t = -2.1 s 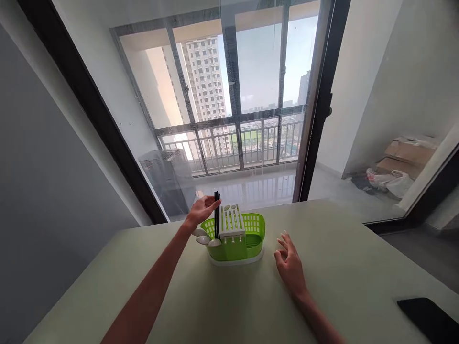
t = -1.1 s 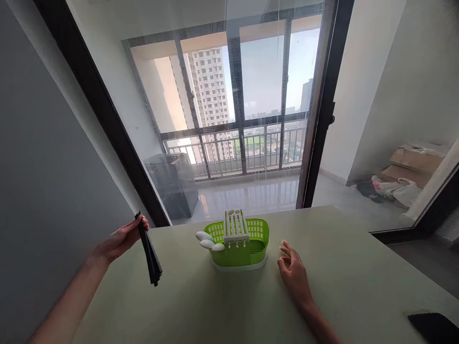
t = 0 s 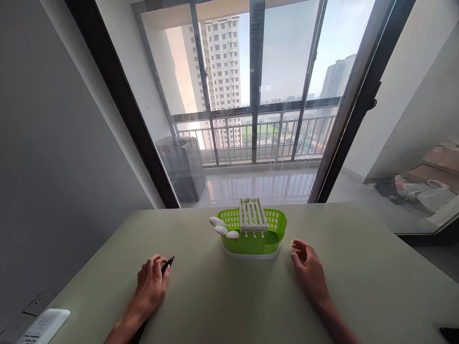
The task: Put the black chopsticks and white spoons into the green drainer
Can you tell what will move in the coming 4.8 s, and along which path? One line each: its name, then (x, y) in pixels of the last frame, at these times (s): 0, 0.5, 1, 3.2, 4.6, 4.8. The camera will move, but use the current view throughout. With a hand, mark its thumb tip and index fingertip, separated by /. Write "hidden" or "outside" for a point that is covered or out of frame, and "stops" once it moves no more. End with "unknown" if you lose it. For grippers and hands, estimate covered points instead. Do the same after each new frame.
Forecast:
bundle of black chopsticks: (149, 302) (134, 341) stops
two white spoons: (219, 226) (219, 226) (222, 228) hidden (172, 314) (175, 313)
white spoon: (232, 235) (232, 235) (233, 231) hidden (201, 294) (203, 296)
left hand: (167, 269)/(167, 263) (206, 249)/(200, 225) (237, 235)/(232, 227) unknown

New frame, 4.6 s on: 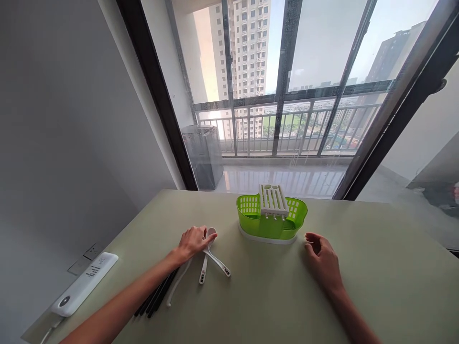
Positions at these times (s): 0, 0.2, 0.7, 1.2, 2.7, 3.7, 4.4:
green drainer basket: (271, 217) (271, 217) (273, 215) (226, 204) (201, 206) stops
left hand: (217, 234)/(206, 238) (217, 229)/(207, 232) (294, 229)/(285, 200) (226, 199)/(228, 193) (313, 317)/(315, 304) outside/(323, 337) outside/(324, 340)
right hand: (307, 243)/(307, 237) (307, 243)/(307, 237) (307, 243)/(307, 236) (308, 242)/(306, 236) (283, 254)/(278, 256) stops

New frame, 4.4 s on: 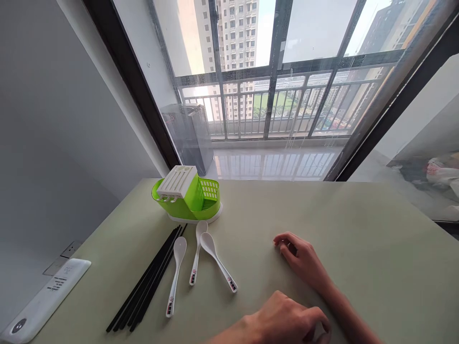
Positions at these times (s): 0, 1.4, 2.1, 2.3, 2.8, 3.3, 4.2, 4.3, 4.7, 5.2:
bundle of black chopsticks: (147, 281) (147, 281) (152, 274) (149, 274) (137, 268) (156, 308) (300, 298) (293, 295) (275, 278) (264, 288)
left hand: (324, 339)/(325, 331) (167, 221)/(161, 211) (152, 281)/(150, 265) (145, 280)/(150, 269) (138, 273)/(140, 263) (174, 298)/(182, 293) (293, 287)/(284, 299) (289, 287)/(279, 297) (283, 281)/(273, 296) (269, 322)/(266, 289)
right hand: (280, 243)/(275, 245) (281, 243)/(274, 245) (281, 246)/(275, 246) (285, 253)/(279, 252) (300, 291)/(290, 286) (294, 304)/(285, 297) (292, 294)/(302, 309) (283, 291)/(294, 305) (261, 271)/(270, 285) (253, 243)/(263, 256)

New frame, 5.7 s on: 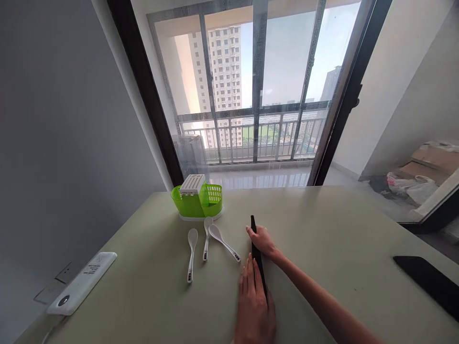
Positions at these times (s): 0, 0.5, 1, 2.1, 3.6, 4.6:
two white spoons: (199, 247) (199, 247) (199, 247) (201, 243) (206, 238) (240, 236)
left hand: (261, 289)/(256, 260) (262, 291)/(258, 263) (270, 291)/(261, 262) (194, 251)/(190, 258) (208, 236)/(201, 241) (241, 233)/(243, 243)
right hand: (243, 228)/(246, 228) (249, 231)/(253, 232) (254, 233)/(256, 226) (228, 243)/(227, 242) (228, 241)/(228, 232) unknown

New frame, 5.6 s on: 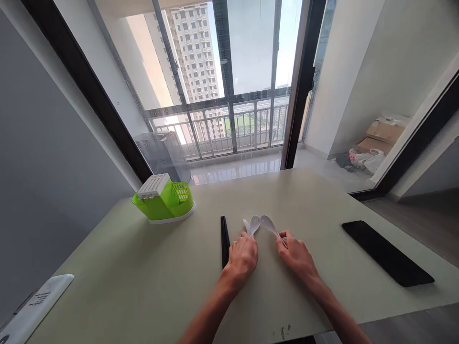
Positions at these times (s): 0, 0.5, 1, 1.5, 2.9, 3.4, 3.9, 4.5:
green drainer basket: (164, 202) (164, 202) (164, 202) (165, 201) (238, 192) (234, 197) stops
bundle of black chopsticks: (225, 250) (225, 250) (225, 250) (225, 250) (225, 250) (225, 250) (224, 260) (225, 266)
two white spoons: (250, 239) (253, 238) (257, 247) (255, 252) stops
white spoon: (278, 236) (278, 235) (276, 241) (275, 246) (270, 250) stops
left hand: (253, 239)/(249, 243) (257, 244)/(253, 245) (257, 243)/(251, 247) (170, 186)/(161, 179) (241, 182)/(243, 175) (197, 221)/(198, 228) (230, 243)/(231, 229) (230, 256)/(233, 237)
right hand: (279, 237)/(277, 240) (280, 238)/(280, 247) (277, 239)/(279, 252) (275, 241)/(277, 254) (287, 248)/(288, 262) (283, 231)/(281, 236) (254, 208)/(253, 197) (257, 216)/(252, 204)

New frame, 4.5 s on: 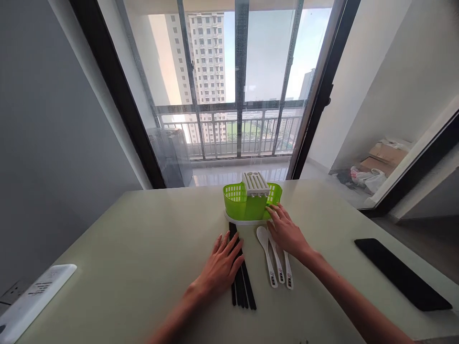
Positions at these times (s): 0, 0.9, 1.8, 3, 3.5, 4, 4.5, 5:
pair of black chopsticks: hidden (231, 267) (230, 267) (208, 239) (221, 227) (224, 230) (227, 214) (236, 178)
left hand: (243, 259)/(246, 241) (233, 254)/(230, 234) (230, 255)/(230, 237) (207, 244)/(208, 247) (222, 231)/(222, 228) (225, 239)/(226, 237) (222, 243)/(224, 243) (215, 232)/(217, 237)
right hand: (271, 221)/(266, 209) (247, 282)/(247, 285) (252, 287)/(253, 294) (250, 291)/(251, 298) (229, 226)/(229, 214) (221, 215)/(225, 224) (228, 181)/(230, 190) (238, 151)/(242, 159)

